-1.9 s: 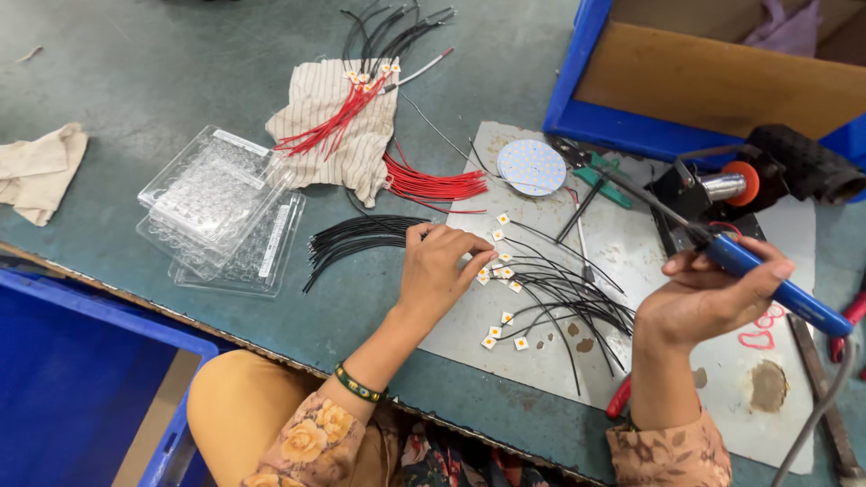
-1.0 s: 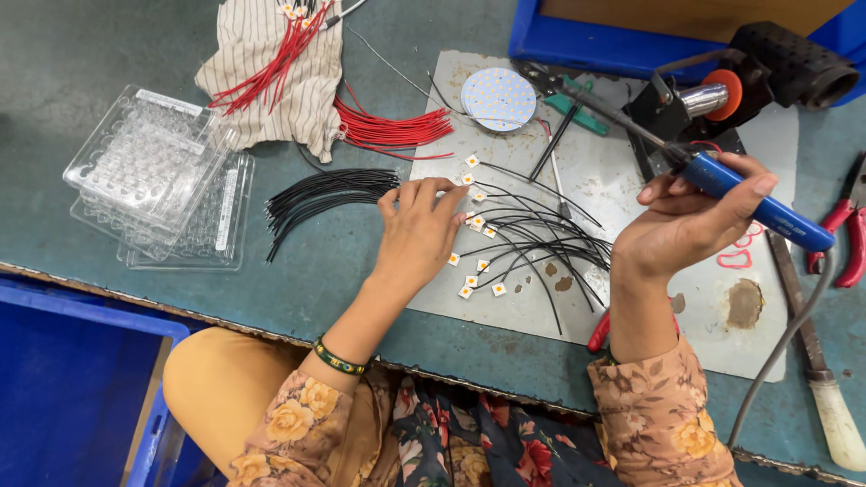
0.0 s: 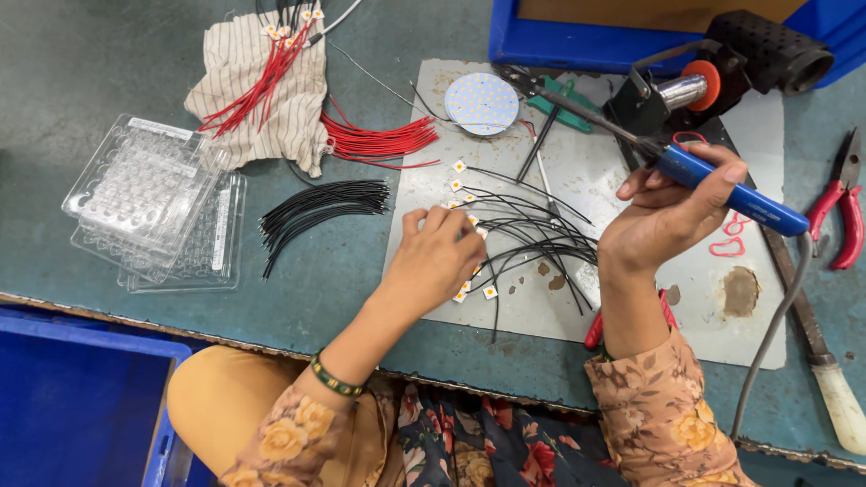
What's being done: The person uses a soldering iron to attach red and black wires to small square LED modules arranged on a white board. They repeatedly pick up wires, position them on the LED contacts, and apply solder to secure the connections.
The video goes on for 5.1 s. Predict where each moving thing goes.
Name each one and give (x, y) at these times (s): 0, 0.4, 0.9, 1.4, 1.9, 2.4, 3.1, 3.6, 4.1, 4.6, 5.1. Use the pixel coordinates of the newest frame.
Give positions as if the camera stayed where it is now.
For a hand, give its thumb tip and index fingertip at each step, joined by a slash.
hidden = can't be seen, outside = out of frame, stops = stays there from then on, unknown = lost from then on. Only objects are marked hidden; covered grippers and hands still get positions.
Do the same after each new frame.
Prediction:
blue soldering iron: (679, 164) (675, 167) (674, 161) (591, 164) (625, 154) (627, 160) (629, 160) (628, 162) (630, 162) (636, 162) (639, 163)
square LED module with black wire: (490, 292) (490, 292) (490, 292) (490, 292) (490, 292) (497, 298) (507, 306) (464, 327) stops
left hand: (478, 262)/(476, 256) (459, 294)/(457, 276) (466, 264)/(465, 253) (556, 242)/(568, 215) (465, 247)/(477, 235) (462, 277)/(474, 271) (508, 314)/(512, 295) (464, 239)/(473, 217) (453, 213)/(454, 195) (468, 227)/(470, 213) (387, 230)/(379, 224)
right hand: (749, 179)/(688, 158) (742, 178)/(684, 157) (735, 173)/(685, 149) (633, 190)/(603, 158) (672, 175)/(638, 146) (677, 175)/(640, 145) (680, 172)/(642, 142) (683, 177)/(644, 146) (684, 178)/(644, 147) (691, 179)/(651, 148) (694, 178)/(653, 149)

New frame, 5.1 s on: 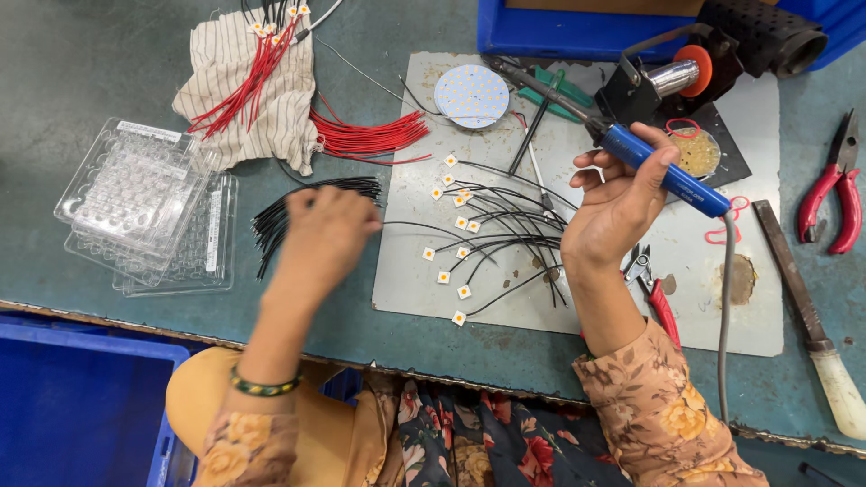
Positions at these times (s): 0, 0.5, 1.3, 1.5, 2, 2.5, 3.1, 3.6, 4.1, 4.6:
left hand: (376, 225)/(367, 218) (422, 218)/(414, 211) (475, 225)/(468, 211) (476, 231)/(468, 215) (467, 237)/(480, 227) (436, 242)/(446, 233) (436, 201)/(440, 189) (428, 238)/(425, 215) (434, 248)/(436, 238) (443, 266)/(447, 258)
right hand: (677, 157)/(637, 130) (694, 158)/(655, 127) (688, 148)/(646, 118) (688, 150)/(648, 120) (688, 151)/(645, 123) (691, 157)/(648, 130) (689, 155)/(647, 126) (685, 155)/(645, 127) (680, 155)/(639, 129) (679, 156)/(638, 131)

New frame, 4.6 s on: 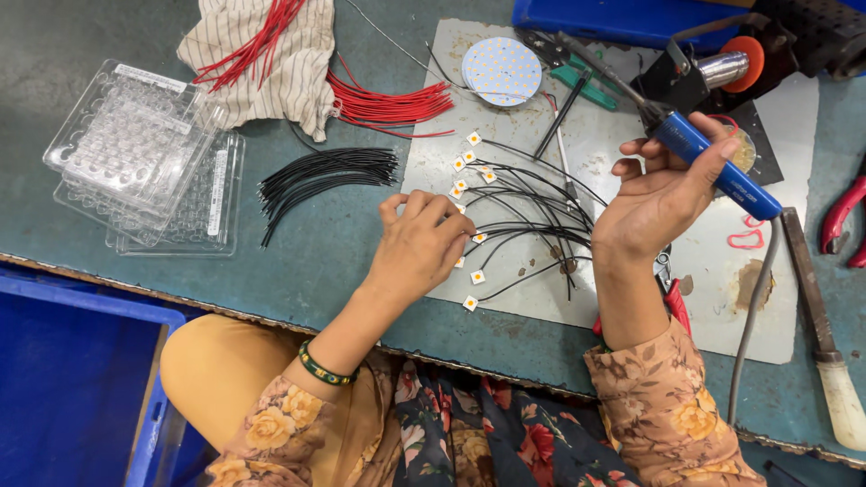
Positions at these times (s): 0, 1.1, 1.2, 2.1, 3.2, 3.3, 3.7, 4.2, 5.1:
blue soldering iron: (677, 134) (673, 135) (673, 136) (667, 142) (663, 145) (662, 143) (662, 147) (659, 147) (656, 156)
square LED module with black wire: (478, 277) (478, 277) (478, 277) (478, 277) (478, 277) (478, 277) (478, 277) (468, 287) (462, 302)
square LED module with black wire: (459, 262) (459, 262) (459, 262) (459, 262) (459, 262) (458, 271) (459, 286) stops
square LED module with black wire: (479, 237) (465, 244) (455, 250) (452, 269) stops
square LED module with black wire: (455, 239) hidden hidden (449, 241) (452, 245) (451, 247) (445, 258) stops
left hand: (464, 242)/(470, 233) (464, 255)/(467, 241) (453, 260)/(459, 244) (436, 236)/(452, 217) (435, 253)/(459, 240) (447, 271)/(464, 267) (437, 281)/(454, 276) (450, 294)/(468, 290) (469, 313)/(467, 307)
right hand: (741, 150)/(694, 117) (740, 153)/(691, 118) (737, 152)/(690, 118) (730, 156)/(683, 126) (723, 157)/(678, 128) (721, 157)/(676, 128) (722, 159)/(678, 132) (718, 159)/(673, 130) (714, 168)/(671, 141)

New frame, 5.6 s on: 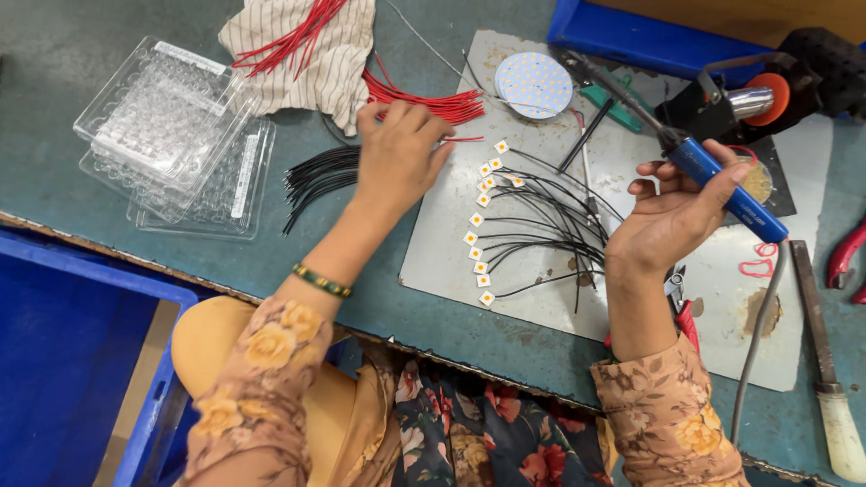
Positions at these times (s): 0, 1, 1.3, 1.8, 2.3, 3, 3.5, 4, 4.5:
blue soldering iron: (690, 158) (640, 258) (592, 297) (564, 298) (549, 303) (542, 304) (533, 301) (531, 305) (516, 316)
red wire: (452, 139) (390, 301) stops
left hand: (470, 132)/(464, 116) (461, 313)/(455, 302) (457, 313)/(454, 300) (459, 313)/(457, 302) (459, 313)/(456, 303) (462, 314)/(458, 306) (456, 315)/(459, 307) stops
right hand: (752, 175)/(707, 142) (701, 263)/(668, 249) (646, 305)/(620, 281) (598, 304)/(594, 287) (574, 304)/(580, 292) (560, 301)/(572, 295) (546, 297)/(560, 293) (540, 305)/(555, 299) (518, 319)/(534, 309)

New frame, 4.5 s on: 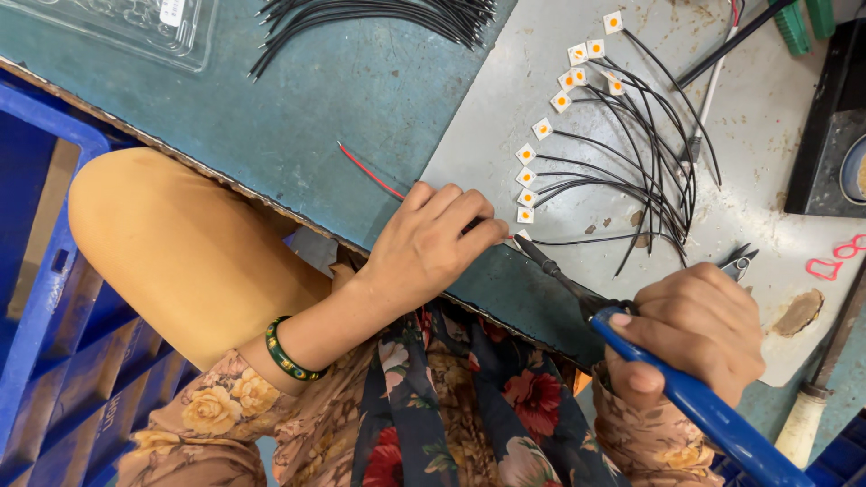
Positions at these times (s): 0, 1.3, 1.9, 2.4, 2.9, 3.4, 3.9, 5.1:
blue soldering iron: (616, 330) outside outside outside (820, 268) (742, 299) (720, 287) (647, 319)
red wire: (407, 202) (401, 246) stops
red wire: hidden hidden hidden hidden (395, 106) (413, 222) (410, 217) (406, 222)
left hand: (485, 239)/(495, 232) (586, 10)/outside outside unknown
right hand: (640, 366)/(634, 313) outside outside outside outside/(855, 261) (845, 358)/(791, 296) (820, 335)/(773, 282) (714, 373)/(691, 312)

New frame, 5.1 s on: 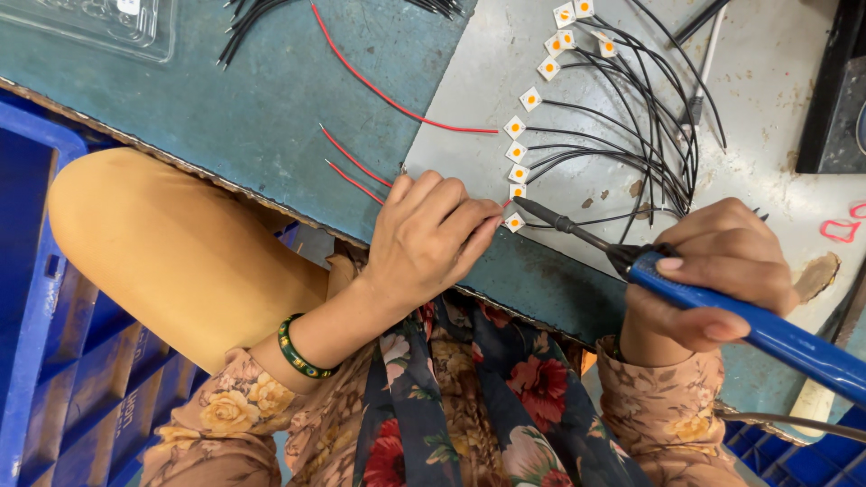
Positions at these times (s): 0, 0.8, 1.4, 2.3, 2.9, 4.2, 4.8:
blue soldering iron: (655, 273) (637, 277) (662, 287) (633, 278) (627, 285) (751, 253) (731, 252)
red wire: (388, 100) (388, 100) (388, 100) (388, 100) (388, 100) (388, 100) (418, 194)
left hand: (499, 221)/(494, 213) (497, 223)/(492, 215) (495, 221)/(493, 213) (495, 223)/(492, 213) (495, 221)/(493, 211) (484, 191)/(485, 168) (502, 197)/(501, 187)
right hand: (729, 323)/(702, 263) (693, 325)/(673, 264) (737, 351)/(708, 280) (689, 327)/(667, 269) (668, 331)/(657, 274) (863, 307)/(804, 256) (847, 293)/(794, 244)

